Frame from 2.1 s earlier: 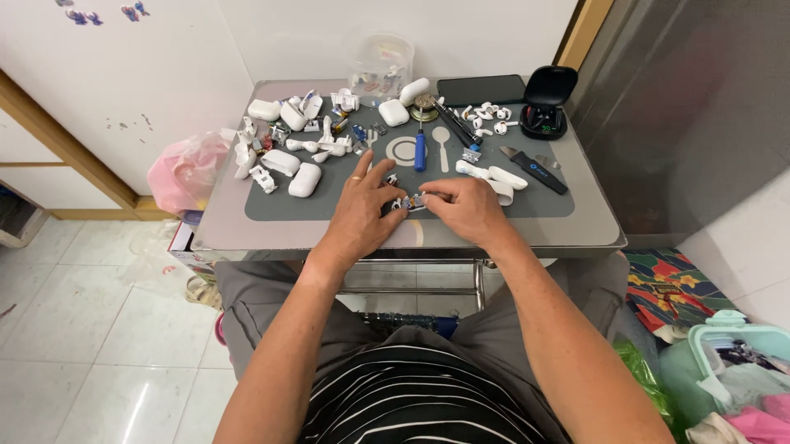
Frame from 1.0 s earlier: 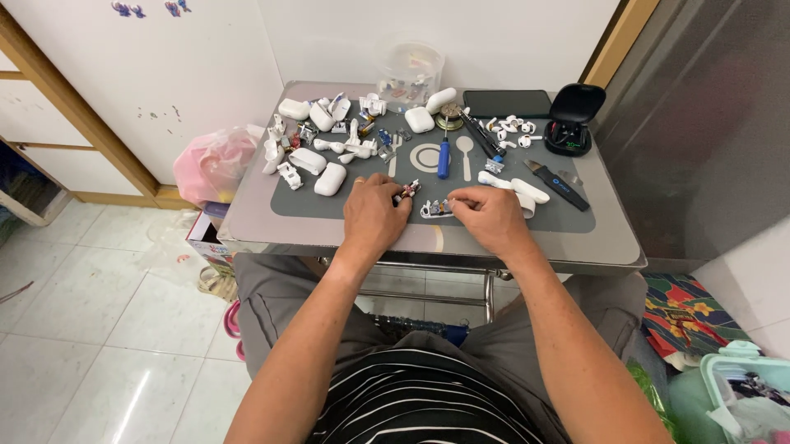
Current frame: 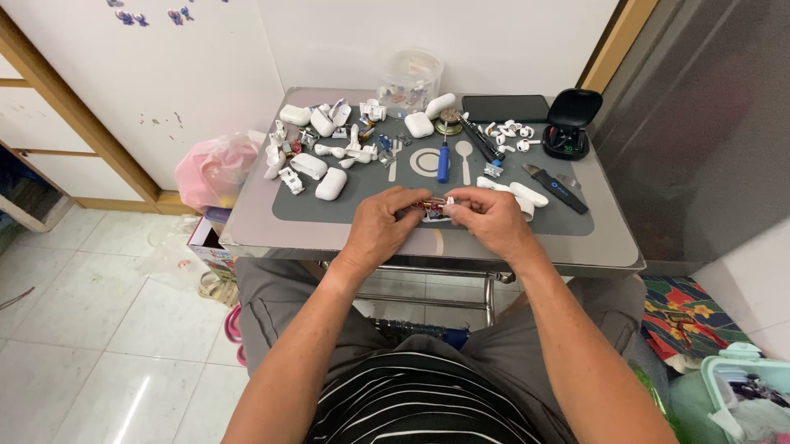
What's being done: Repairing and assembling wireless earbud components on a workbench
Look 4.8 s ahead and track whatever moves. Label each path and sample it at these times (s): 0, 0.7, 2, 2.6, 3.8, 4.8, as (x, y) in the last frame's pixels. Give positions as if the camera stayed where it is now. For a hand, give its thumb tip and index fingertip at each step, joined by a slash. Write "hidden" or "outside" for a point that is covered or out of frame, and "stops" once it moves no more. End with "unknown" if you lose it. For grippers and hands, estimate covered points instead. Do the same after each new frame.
left hand: (420, 212)/(432, 194) (417, 207)/(415, 190) (424, 205)/(418, 178) (433, 211)/(429, 191) (436, 214)/(430, 199) (436, 215)/(440, 206)
right hand: (450, 208)/(446, 193) (452, 210)/(449, 191) (455, 202)/(450, 199) (457, 201)/(446, 199) (457, 201)/(455, 201) (467, 210)/(452, 195)

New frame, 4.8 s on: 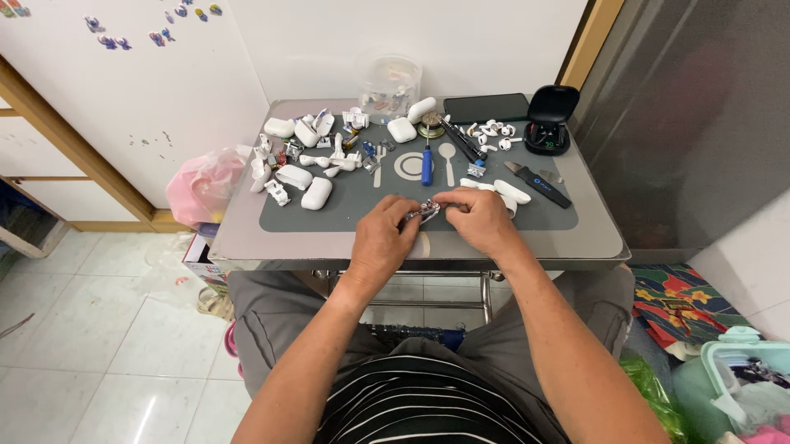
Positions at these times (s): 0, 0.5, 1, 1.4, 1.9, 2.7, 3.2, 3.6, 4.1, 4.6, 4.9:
left hand: (418, 217)/(421, 208) (415, 215)/(416, 203) (420, 224)/(418, 212) (413, 225)/(418, 214) (408, 230)/(421, 215) (401, 225)/(412, 206) (405, 219)/(411, 207) (411, 218)/(414, 199) (411, 231)/(418, 207) (413, 226)/(420, 206) (411, 224)/(418, 205)
right hand: (449, 210)/(433, 196) (438, 226)/(429, 189) (437, 228)/(427, 195) (440, 228)/(425, 194) (440, 229)/(425, 199) (437, 224)/(425, 201) (441, 229)/(424, 200) (455, 220)/(425, 203) (447, 220)/(431, 189) (437, 220)/(427, 202) (437, 217)/(426, 202)

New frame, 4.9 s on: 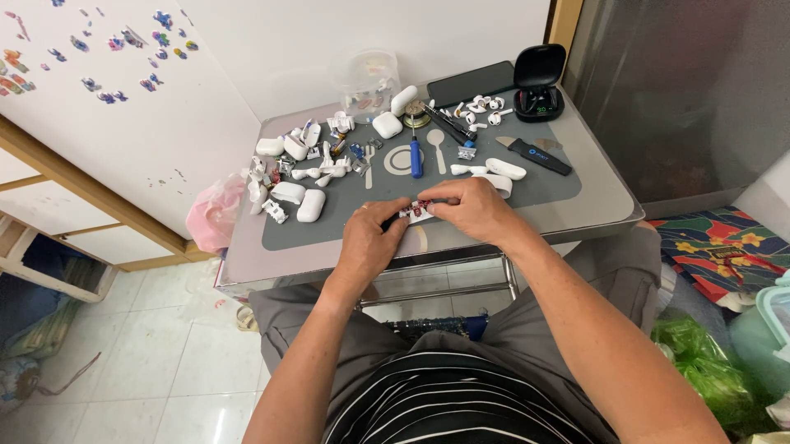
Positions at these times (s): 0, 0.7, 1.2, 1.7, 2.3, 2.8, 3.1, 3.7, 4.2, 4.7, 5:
white plastic inner case frame: (418, 215) (417, 214) (420, 216) (423, 208) (429, 214) (430, 214) (434, 211) (432, 218) (430, 218) (428, 220) (417, 201)
left hand: (406, 221)/(410, 201) (408, 219)/(407, 198) (411, 231)/(413, 202) (423, 224)/(410, 198) (416, 209)/(412, 196) (422, 211)/(418, 198) (423, 223)/(418, 200) (425, 234)/(417, 205) (426, 234)/(417, 204) (427, 237)/(418, 203) (413, 204)/(418, 185)
right hand: (431, 209)/(417, 196) (428, 225)/(413, 198) (428, 226)/(413, 197) (437, 214)/(430, 183) (438, 224)/(434, 189) (440, 221)/(435, 186) (443, 215)/(439, 185) (437, 236)/(429, 196) (434, 235)/(427, 195) (431, 232)/(426, 194) (439, 216)/(434, 183)

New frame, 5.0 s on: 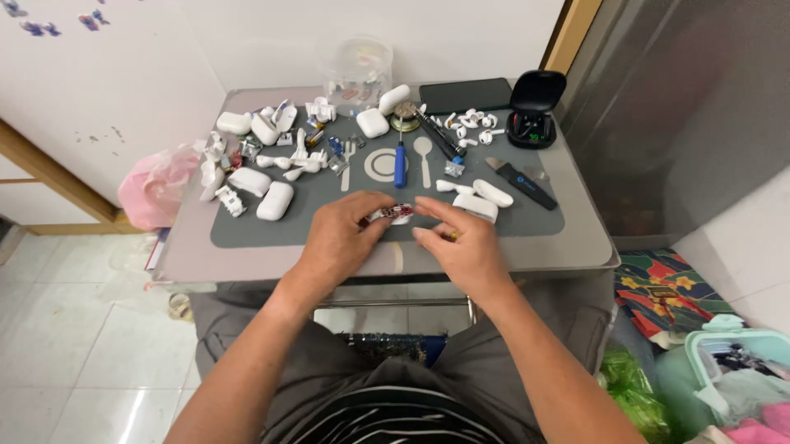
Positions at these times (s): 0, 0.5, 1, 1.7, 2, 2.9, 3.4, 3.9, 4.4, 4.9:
red circuit board: (393, 212) (378, 205) (384, 201) (387, 211) (386, 205) (380, 184) (380, 185) (379, 185) (373, 194) (371, 194)
white plastic inner case frame: (395, 217) (385, 205) (388, 199) (392, 208) (390, 202) (384, 180) (383, 181) (382, 181) (376, 189) (374, 190)
black precision screwdriver: (447, 136) (447, 136) (447, 136) (445, 120) (451, 114) (471, 248) (457, 236) (452, 231) (438, 245) (423, 230)
left hand: (390, 219)/(399, 200) (375, 214)/(379, 194) (384, 209)/(380, 200) (387, 222)/(384, 205) (385, 211)/(384, 198) (374, 189)/(379, 180) (376, 191)/(377, 182) (375, 191)/(377, 182) (373, 202)/(365, 184) (370, 201)/(366, 185)
right hand: (416, 236)/(416, 200) (466, 132)/(454, 119) (450, 137)/(443, 124) (451, 126)/(447, 121) (463, 112)/(453, 115) (490, 248)/(479, 244) (468, 232)/(460, 230) (461, 228)/(453, 226) (449, 238)/(442, 237) (436, 226)/(425, 224)

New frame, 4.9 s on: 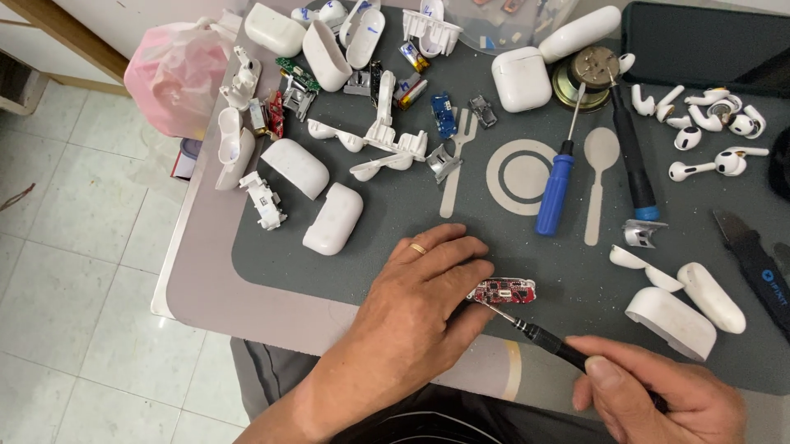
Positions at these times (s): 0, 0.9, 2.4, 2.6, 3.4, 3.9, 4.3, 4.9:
white plastic inner case frame: (509, 284) (512, 284) (517, 288) (518, 288) (522, 292) (520, 293) (507, 288) (494, 288)
black precision screwdriver: (565, 352) (566, 352) (597, 355) (594, 359) (606, 371) (605, 382) (599, 370) (536, 347)
left hand: (498, 303)/(494, 266) (497, 302)/(496, 273) (499, 312)/(498, 294) (501, 313)/(503, 297) (499, 304)/(498, 304) (493, 306)/(492, 303) (488, 311)/(490, 275) (486, 307)/(485, 279)
right hand: (593, 358)/(570, 336) (586, 358)/(570, 334) (633, 361)/(621, 356) (623, 367)/(613, 357) (598, 370)/(622, 332) (584, 386)/(611, 305) (588, 380)/(590, 285) (543, 345)/(514, 279)

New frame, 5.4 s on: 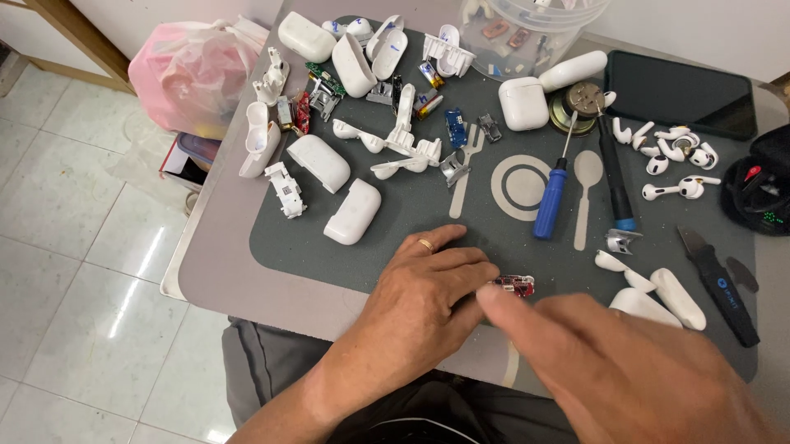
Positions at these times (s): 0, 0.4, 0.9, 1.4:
red circuit board: (512, 286) (487, 287) (491, 287) (498, 287)
black precision screwdriver: (529, 314) (513, 306) (516, 310) (510, 314)
right hand: (526, 368)/(496, 303) (532, 310)/(508, 266) (542, 326)/(515, 275) (540, 343)/(509, 289)

